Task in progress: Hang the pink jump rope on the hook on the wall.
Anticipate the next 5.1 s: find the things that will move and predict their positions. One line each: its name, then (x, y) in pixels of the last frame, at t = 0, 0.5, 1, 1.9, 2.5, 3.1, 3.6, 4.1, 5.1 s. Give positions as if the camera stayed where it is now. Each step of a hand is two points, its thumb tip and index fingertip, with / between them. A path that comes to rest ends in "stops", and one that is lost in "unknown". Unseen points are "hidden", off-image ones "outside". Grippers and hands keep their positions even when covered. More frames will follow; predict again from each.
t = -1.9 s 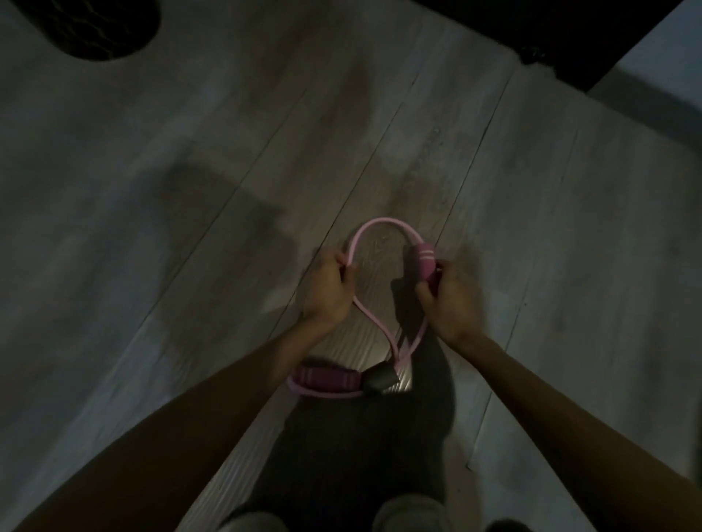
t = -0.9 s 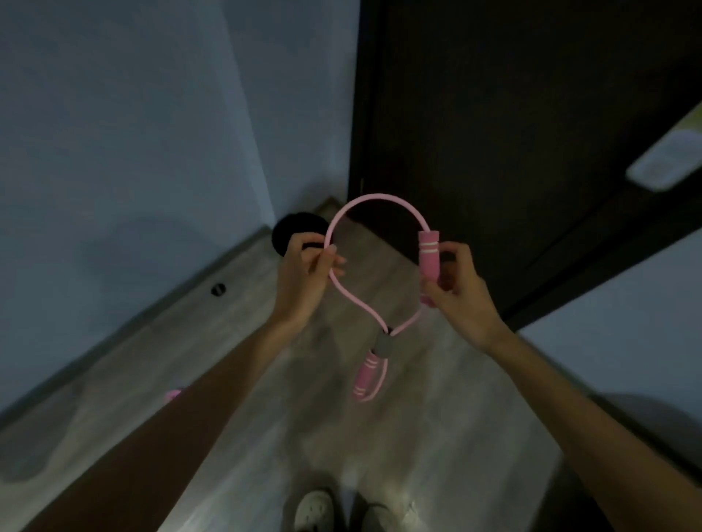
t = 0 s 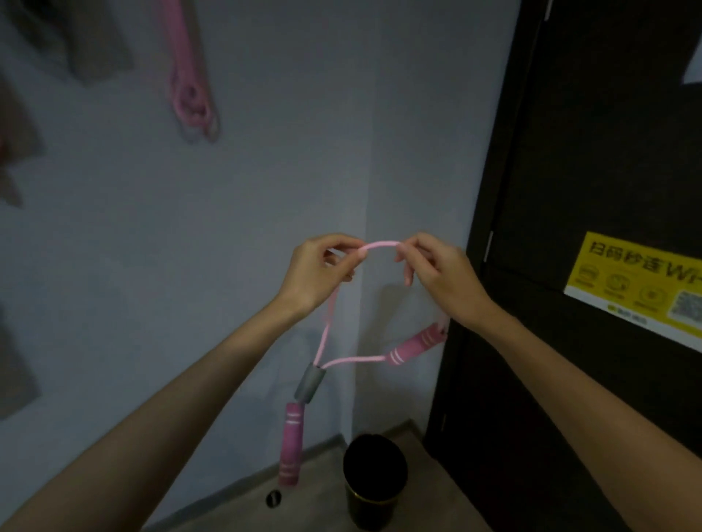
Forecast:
pink jump rope with foam handles: (340, 356) (325, 251) (269, 193) (294, 105) (269, 33) (274, 29) (289, 45) (268, 37) (268, 37)
left hand: (363, 251)/(367, 245) (302, 177)/(305, 178) (239, 129)/(237, 123) outside outside outside outside outside (234, 189)/(229, 162)
right hand: (402, 247)/(396, 262) (349, 134)/(353, 143) (295, 83)/(287, 86) outside outside outside outside outside (291, 195)/(283, 173)

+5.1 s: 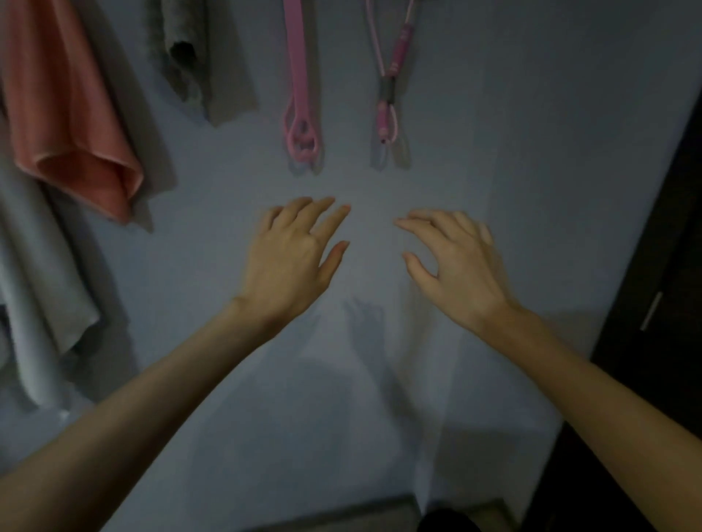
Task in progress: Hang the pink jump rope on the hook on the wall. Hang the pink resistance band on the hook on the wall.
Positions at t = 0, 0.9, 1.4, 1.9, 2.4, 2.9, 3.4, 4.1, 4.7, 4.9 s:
bundled pink resistance band: hidden outside outside outside outside outside outside (133, 428) (178, 296) (235, 260)
left hand: (342, 241)/(339, 208) outside/(75, 511) outside outside outside outside outside (144, 446)/(148, 404) (192, 249)/(197, 232) (245, 210)/(250, 200)
right hand: (410, 252)/(402, 223) outside outside outside outside outside outside (178, 398)/(187, 388) (191, 220)/(196, 213) (246, 183)/(253, 178)

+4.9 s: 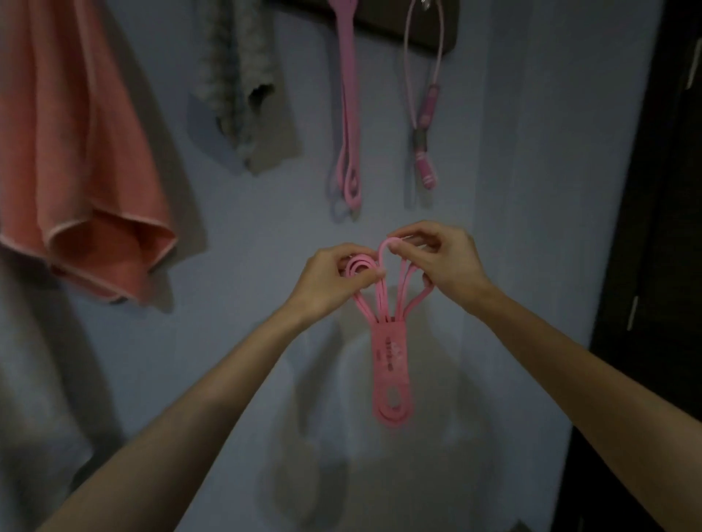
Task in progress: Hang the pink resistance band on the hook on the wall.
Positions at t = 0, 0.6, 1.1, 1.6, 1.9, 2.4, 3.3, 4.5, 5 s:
bundled pink resistance band: (389, 335) (453, 204) (431, 145) (435, 88) (427, 70) (421, 87) (428, 87) (458, 33) (441, 41)
left hand: (383, 274)/(378, 260) (448, 146)/(441, 143) (433, 78)/(432, 76) (437, 18)/(430, 19) (435, 1)/(429, 5) (433, 22)/(428, 3) (425, 72)/(422, 33) (448, 40)/outside (442, 46)/(432, 40)
right hand: (390, 243)/(391, 237) (461, 122)/(458, 116) (457, 70)/(455, 64) (457, 10)/(456, 6) outside (440, 18)/(440, 12) (428, 92)/(435, 69) (469, 43)/(465, 11) (466, 24)/outside

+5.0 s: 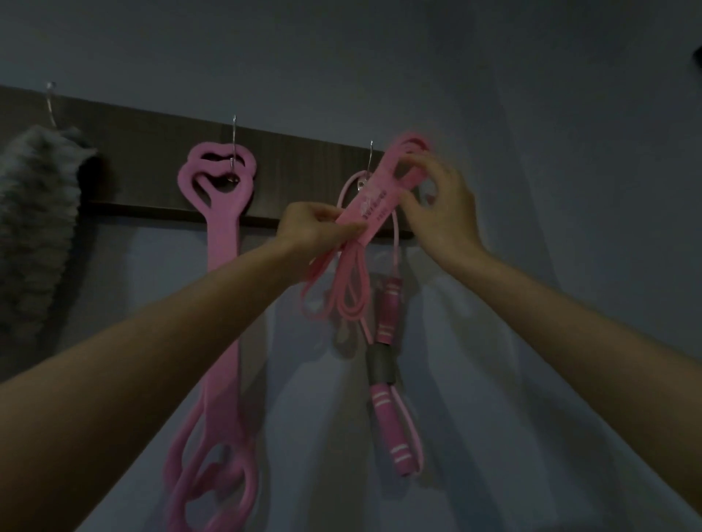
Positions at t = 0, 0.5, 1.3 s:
bundled pink resistance band: (364, 219) (365, 230) (374, 254)
left hand: (364, 225)/(355, 221) (372, 237)/(362, 241) (376, 264)/(367, 272)
right hand: (399, 193)/(399, 161) (374, 189)/(389, 156) (377, 205)/(383, 179)

